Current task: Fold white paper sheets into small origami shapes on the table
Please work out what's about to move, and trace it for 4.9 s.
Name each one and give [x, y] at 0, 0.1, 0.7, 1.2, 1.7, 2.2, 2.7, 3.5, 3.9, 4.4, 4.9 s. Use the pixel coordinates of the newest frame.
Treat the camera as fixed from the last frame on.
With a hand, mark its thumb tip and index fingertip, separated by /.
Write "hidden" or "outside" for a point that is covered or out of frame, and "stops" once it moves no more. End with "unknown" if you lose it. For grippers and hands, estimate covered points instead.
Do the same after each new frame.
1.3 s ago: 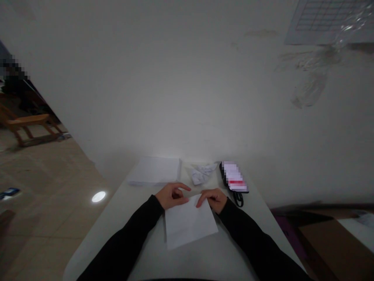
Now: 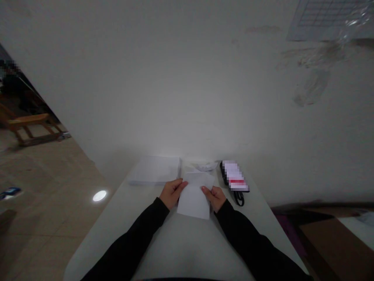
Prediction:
folded white paper sheet: [195, 195] [196, 195] [195, 203] [198, 192] [202, 184] [199, 186] [201, 183] [199, 185] [196, 183] [195, 185] [197, 189]
left hand: [187, 184]/[186, 192] [187, 183]/[186, 191] [187, 183]/[187, 190] [192, 186]/[191, 195] [195, 189]/[192, 199] [190, 186]/[189, 195] [185, 179]/[187, 189] [189, 180]/[187, 191] [187, 179]/[186, 189] [187, 182]/[187, 189] [190, 183]/[192, 188]
right hand: [202, 187]/[201, 194] [203, 187]/[201, 194] [202, 186]/[201, 195] [202, 188]/[201, 189] [207, 183]/[205, 189] [204, 185]/[204, 193] [208, 183]/[207, 192] [205, 184]/[204, 191] [202, 184]/[199, 187] [201, 187]/[199, 190] [203, 187]/[200, 186]

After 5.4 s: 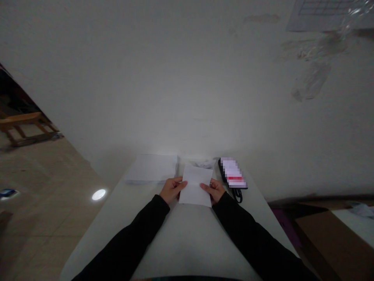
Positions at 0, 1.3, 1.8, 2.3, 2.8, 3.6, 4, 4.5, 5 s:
folded white paper sheet: [196, 186] [195, 195] [196, 204] [193, 195] [199, 188] [195, 206] [199, 194] [197, 190] [201, 184]
left hand: [188, 183]/[190, 183] [191, 187]/[190, 178] [190, 188]/[194, 190] [184, 181]/[186, 183] [193, 190]/[191, 192] [193, 192]/[195, 195] [190, 185]/[192, 189] [185, 183]/[186, 184] [192, 188]/[191, 197]
right hand: [202, 184]/[200, 181] [199, 189]/[195, 188] [196, 192]/[195, 195] [203, 184]/[200, 187] [211, 179]/[208, 178] [199, 190]/[198, 190] [209, 182]/[203, 183] [203, 184]/[203, 182] [205, 182]/[205, 182]

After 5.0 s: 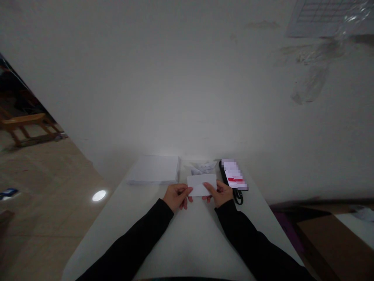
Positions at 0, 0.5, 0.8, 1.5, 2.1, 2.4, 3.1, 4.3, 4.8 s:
folded white paper sheet: [202, 185] [200, 190] [201, 190] [201, 189] [202, 190] [196, 190] [189, 239] [182, 227] [182, 226]
left hand: [193, 189]/[192, 198] [188, 188]/[194, 182] [186, 190]/[195, 185] [189, 195]/[194, 184] [192, 190]/[195, 185] [185, 183]/[184, 193] [179, 259]/[182, 243] [181, 248]/[181, 256] [183, 257]/[190, 242]
right hand: [205, 183]/[206, 183] [205, 183]/[203, 185] [205, 183]/[204, 187] [206, 182]/[205, 185] [207, 181]/[204, 182] [209, 198]/[203, 181] [210, 260]/[201, 255] [196, 228]/[201, 233] [195, 226]/[198, 232]

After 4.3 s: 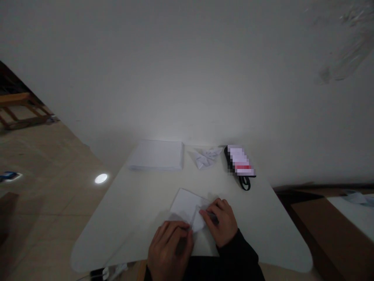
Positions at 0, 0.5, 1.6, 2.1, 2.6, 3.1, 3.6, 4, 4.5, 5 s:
left hand: [190, 231]/[190, 239] [191, 239]/[199, 226] [193, 238]/[197, 237] [194, 230]/[199, 231] [191, 233]/[197, 231] [192, 237]/[199, 232] [194, 236]/[200, 229] [194, 236]/[200, 230] [195, 236]/[200, 232] [194, 236]/[198, 232]
right hand: [202, 211]/[207, 216] [202, 210]/[204, 215] [200, 209]/[206, 216] [200, 210]/[206, 216] [212, 212]/[209, 209] [205, 243]/[198, 231] [210, 220]/[213, 202] [203, 210]/[202, 197] [203, 209]/[206, 190] [202, 215]/[200, 203]

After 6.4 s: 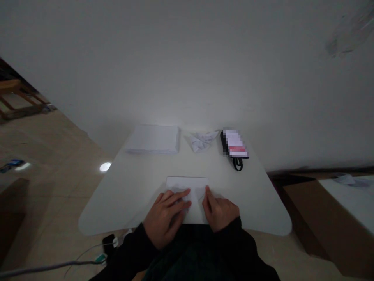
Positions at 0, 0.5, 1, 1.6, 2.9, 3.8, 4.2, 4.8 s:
left hand: [182, 213]/[193, 206] [178, 212]/[192, 206] [172, 224]/[185, 216] [179, 205]/[177, 206] [185, 201]/[177, 199] [185, 199]/[178, 199] [184, 200]/[177, 196] [183, 195]/[178, 196]
right hand: [208, 196]/[206, 188] [190, 226]/[185, 213] [204, 213]/[191, 199] [202, 211]/[189, 202] [200, 223]/[187, 214] [196, 225]/[187, 220] [198, 225]/[187, 215] [197, 222]/[185, 210]

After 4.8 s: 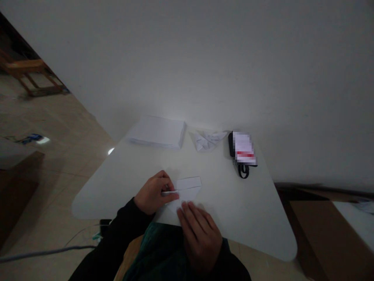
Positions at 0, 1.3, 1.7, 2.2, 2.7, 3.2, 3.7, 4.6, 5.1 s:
folded white paper sheet: [182, 195] [175, 196] [174, 197] [182, 175] [194, 170] [192, 169] [192, 172] [192, 167] [193, 167]
left hand: [178, 195]/[172, 195] [171, 231]/[180, 216] [166, 222]/[170, 207] [177, 151]/[178, 154] [196, 183]/[190, 177] [188, 165]/[188, 166] [192, 184]/[193, 169] [191, 173]/[189, 167] [190, 173]/[190, 155]
right hand: [188, 228]/[178, 212] [184, 211]/[172, 211] [183, 211]/[173, 211] [192, 188]/[182, 191] [204, 172]/[198, 179] [205, 173]/[197, 179] [201, 174]/[194, 178] [200, 175]/[193, 176] [197, 171]/[201, 156]

